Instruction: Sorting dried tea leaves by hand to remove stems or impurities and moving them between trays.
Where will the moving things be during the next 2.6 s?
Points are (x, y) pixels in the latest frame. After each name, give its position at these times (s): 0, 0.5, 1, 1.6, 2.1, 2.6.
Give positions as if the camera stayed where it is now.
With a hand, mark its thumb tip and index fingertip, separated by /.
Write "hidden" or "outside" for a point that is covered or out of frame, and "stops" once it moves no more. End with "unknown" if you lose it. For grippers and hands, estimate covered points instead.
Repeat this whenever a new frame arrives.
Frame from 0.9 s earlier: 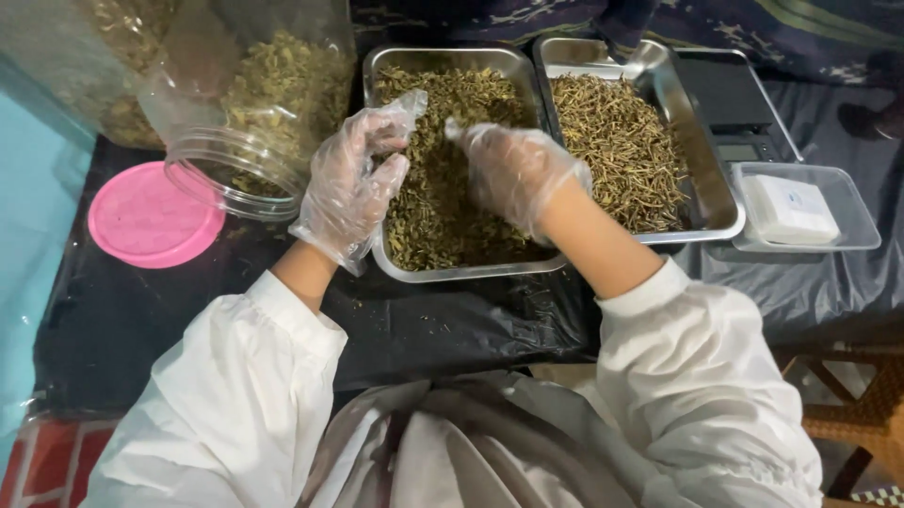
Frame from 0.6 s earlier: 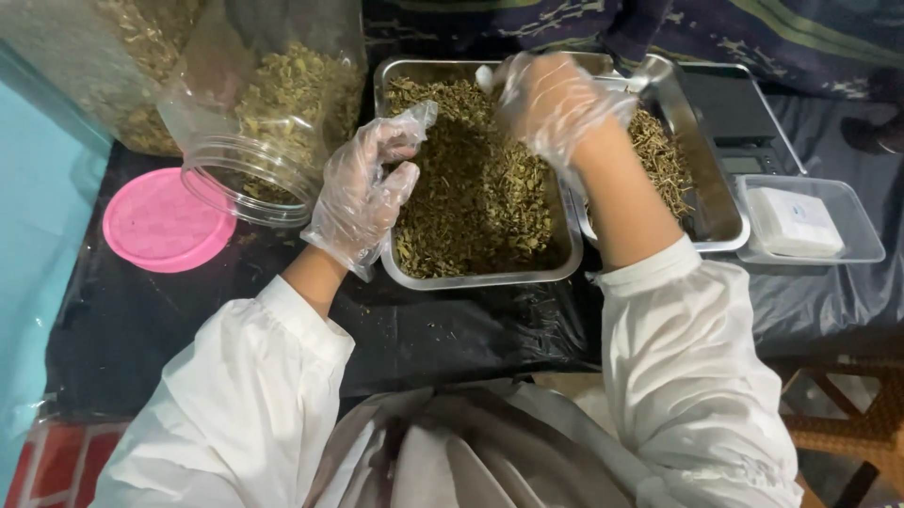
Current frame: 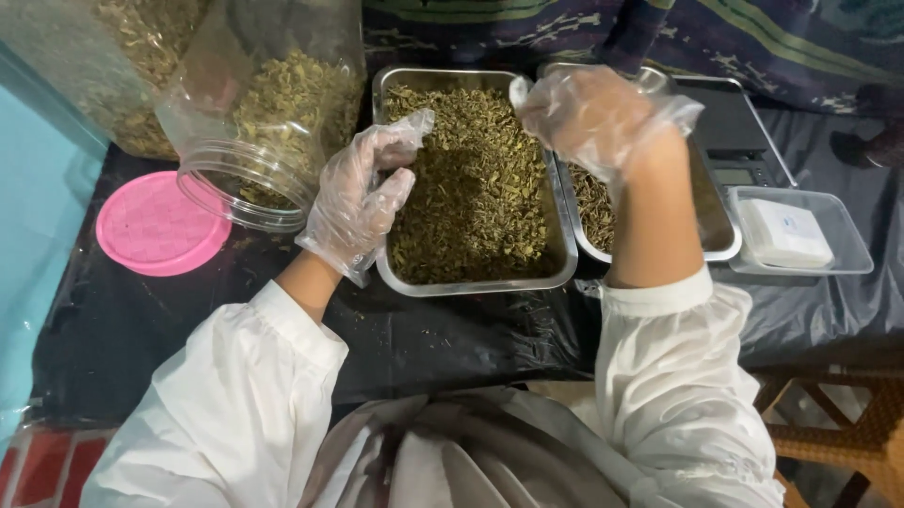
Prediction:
right hand: (547, 126)/(522, 115) (532, 189)/(536, 176) (513, 176)/(523, 162) (495, 153)/(536, 180) (561, 121)/(579, 85) (452, 167)/(457, 185)

